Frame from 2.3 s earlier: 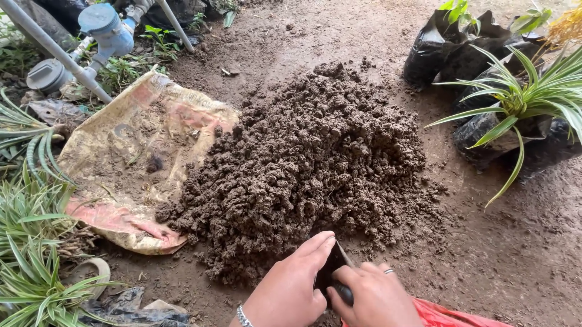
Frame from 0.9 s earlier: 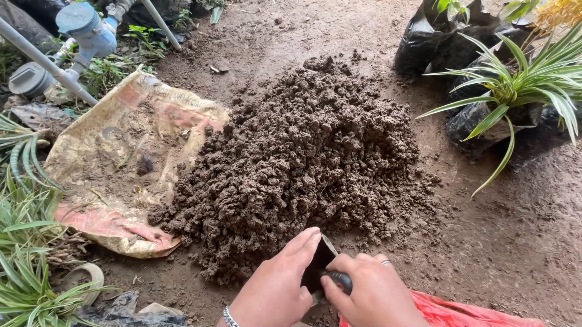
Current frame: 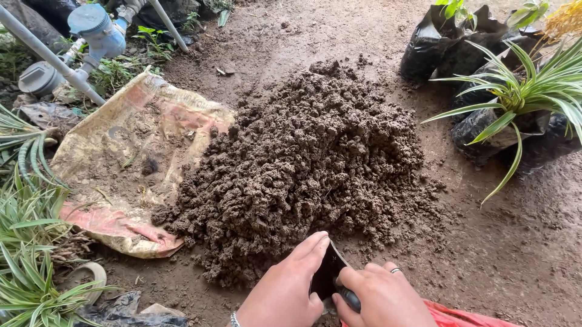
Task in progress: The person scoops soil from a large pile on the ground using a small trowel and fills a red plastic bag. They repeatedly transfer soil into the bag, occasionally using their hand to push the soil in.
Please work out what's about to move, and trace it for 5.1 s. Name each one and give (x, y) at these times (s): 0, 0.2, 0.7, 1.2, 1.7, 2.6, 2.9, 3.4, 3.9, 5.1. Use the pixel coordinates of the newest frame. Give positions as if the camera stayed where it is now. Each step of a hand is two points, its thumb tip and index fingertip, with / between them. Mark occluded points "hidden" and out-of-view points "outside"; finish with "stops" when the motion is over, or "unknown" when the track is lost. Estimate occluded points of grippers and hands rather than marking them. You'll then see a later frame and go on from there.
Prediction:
small trowel with dark handle: (344, 293) (335, 284) (466, 247) (426, 245) (420, 258) (408, 252) (408, 250) (409, 239) (384, 280) (369, 275)
small black plastic planting bag: (327, 272) (326, 269) (338, 274) (338, 278) (339, 281) (336, 282) (336, 281) (337, 279) (337, 296) (340, 281)
left hand: (312, 296)/(327, 240) (315, 292)/(325, 237) (312, 292)/(323, 232) (311, 297)/(322, 237) (312, 298)/(324, 239) (308, 301)/(323, 241) (309, 300)/(324, 241) (320, 297)/(331, 268) (313, 298)/(325, 243) (319, 300)/(324, 242)
right hand: (335, 299)/(347, 292) (329, 292)/(334, 283) (488, 241)/(480, 247) (432, 246)/(440, 256) (435, 263)/(429, 268) (422, 256)/(415, 258) (421, 253)/(412, 254) (420, 242)/(412, 248) (401, 285)/(397, 276) (374, 282)/(371, 277)

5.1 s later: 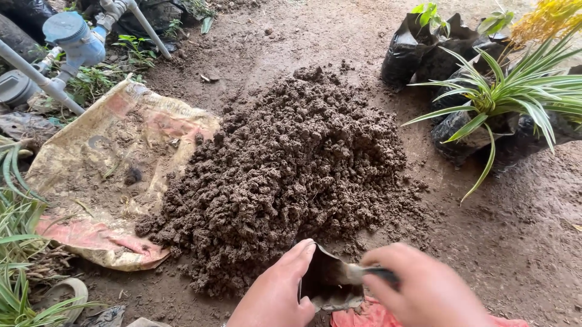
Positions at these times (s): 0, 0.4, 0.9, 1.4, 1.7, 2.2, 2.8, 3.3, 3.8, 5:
small trowel with dark handle: (356, 274) (420, 245) (397, 276) (368, 265) (368, 260) (368, 256) (370, 252) (381, 242) (360, 286) (329, 299)
small black plastic planting bag: (328, 282) (327, 280) (327, 281) (325, 283) (324, 283) (325, 283) (325, 281) (325, 284) (325, 278) (325, 268)
right hand: (361, 280)/(358, 276) (436, 247)/(431, 245) (417, 284)/(412, 286) (377, 269)/(371, 275) (376, 266)/(374, 271) (372, 260)/(370, 262) (378, 258)/(374, 260) (389, 249)/(380, 251) (368, 297)/(364, 286) (318, 297)/(325, 293)

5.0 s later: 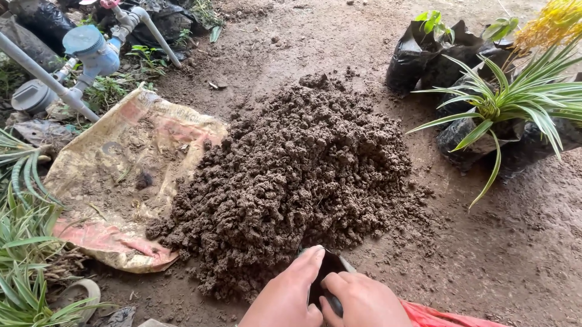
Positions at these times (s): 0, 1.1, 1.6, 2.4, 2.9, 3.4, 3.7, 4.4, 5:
small trowel with dark handle: (333, 302) (447, 242) (465, 216) (389, 187) (433, 212) (413, 206) (404, 212) (416, 235) (363, 285)
small black plastic planting bag: (329, 271) (335, 283) (336, 280) (336, 277) (336, 277) (339, 277) (340, 279) (340, 281) (339, 290)
left hand: (307, 308)/(322, 249) (312, 307)/(318, 247) (307, 305)/(320, 246) (340, 315)/(325, 246) (338, 313)/(324, 245) (339, 316)/(325, 245) (328, 313)/(326, 246) (326, 290)/(328, 257) (320, 311)/(322, 249)
right hand: (322, 300)/(329, 296) (463, 244)/(465, 246) (481, 220)/(484, 226) (408, 183)/(408, 189) (445, 211)/(446, 213) (422, 205)/(422, 201) (412, 213)/(410, 209) (424, 236)/(418, 234) (370, 293)/(369, 276)

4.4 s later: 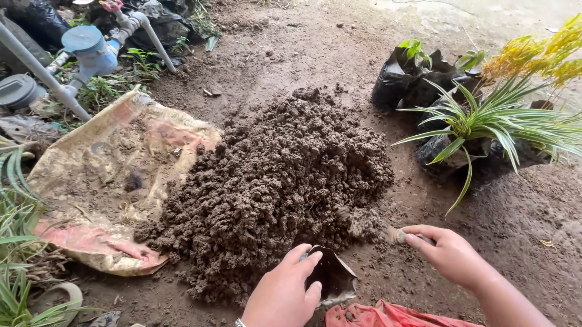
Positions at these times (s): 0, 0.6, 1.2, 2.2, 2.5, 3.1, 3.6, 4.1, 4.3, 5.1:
small trowel with dark handle: (398, 236) (351, 281) (322, 295) outside (365, 324) (340, 289) (358, 279) (408, 257) (404, 252) (363, 243)
small black plastic planting bag: (330, 277) (330, 284) (313, 285) outside outside (314, 278) (320, 285) (324, 286) (329, 281) (330, 281)
left hand: (318, 285)/(319, 256) (312, 304)/(315, 248) (297, 307)/(303, 256) outside outside/(303, 320) (306, 296)/(301, 269) (301, 309)/(316, 271) (313, 283)/(311, 263) (311, 276)/(315, 268) (313, 274)/(318, 248)
right hand: (406, 237)/(400, 236) (358, 288)/(356, 274) (312, 305)/(314, 288) outside outside/(362, 320) (340, 299)/(339, 291) (367, 286)/(361, 278) (416, 261)/(417, 261) (412, 255)/(413, 261) (369, 246)/(367, 242)

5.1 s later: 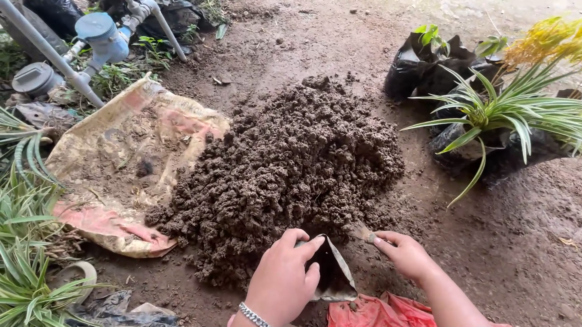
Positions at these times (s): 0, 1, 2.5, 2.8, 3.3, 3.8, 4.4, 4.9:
small trowel with dark handle: (368, 236) (380, 267) (402, 260) (368, 246) (390, 208) (406, 236) (385, 229) (386, 222)
small black plastic planting bag: (332, 272) (315, 267) (328, 259) stops
left hand: (314, 265)/(321, 239) (309, 279)/(314, 236) (310, 280)/(314, 231) (310, 281)/(314, 233) (312, 282)/(312, 233) (313, 282)/(315, 233) (313, 283)/(316, 235) (320, 272)/(319, 241)
right hand: (374, 239)/(373, 235) (382, 265)/(374, 266) (415, 269)/(410, 265) (379, 254)/(370, 251) (399, 218)/(397, 210) (412, 238)/(411, 237) (390, 231)/(387, 227) (390, 224)/(387, 220)

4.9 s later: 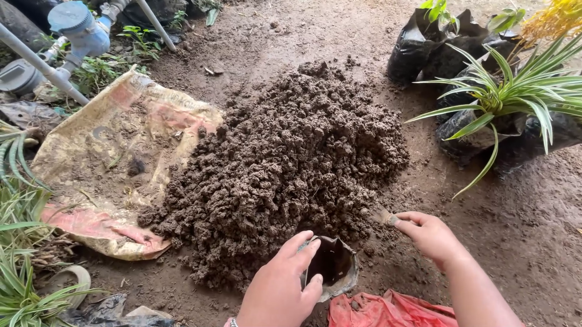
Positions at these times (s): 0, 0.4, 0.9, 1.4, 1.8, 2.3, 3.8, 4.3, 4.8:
small trowel with dark handle: (390, 219) (392, 216) (373, 261) (348, 263) (329, 283) (343, 267) (290, 324) (246, 273) (244, 273)
small black plastic planting bag: (331, 266) (330, 266) (326, 275) (321, 269) (318, 268) (321, 272) (315, 276) stops
left hand: (319, 278)/(317, 243) (309, 283)/(314, 238) (309, 287)/(312, 235) (304, 291)/(311, 237) (300, 287)/(314, 238) (303, 286)/(317, 238) (181, 222)/(169, 190) (61, 242)/(44, 212) (109, 236)/(106, 204)
right hand: (395, 222)/(392, 217) (399, 217)/(393, 216) (381, 263)/(377, 251) (345, 270)/(343, 262) (325, 293)/(327, 283) (337, 277)/(341, 265) outside (252, 278)/(255, 268) (251, 286)/(260, 272)

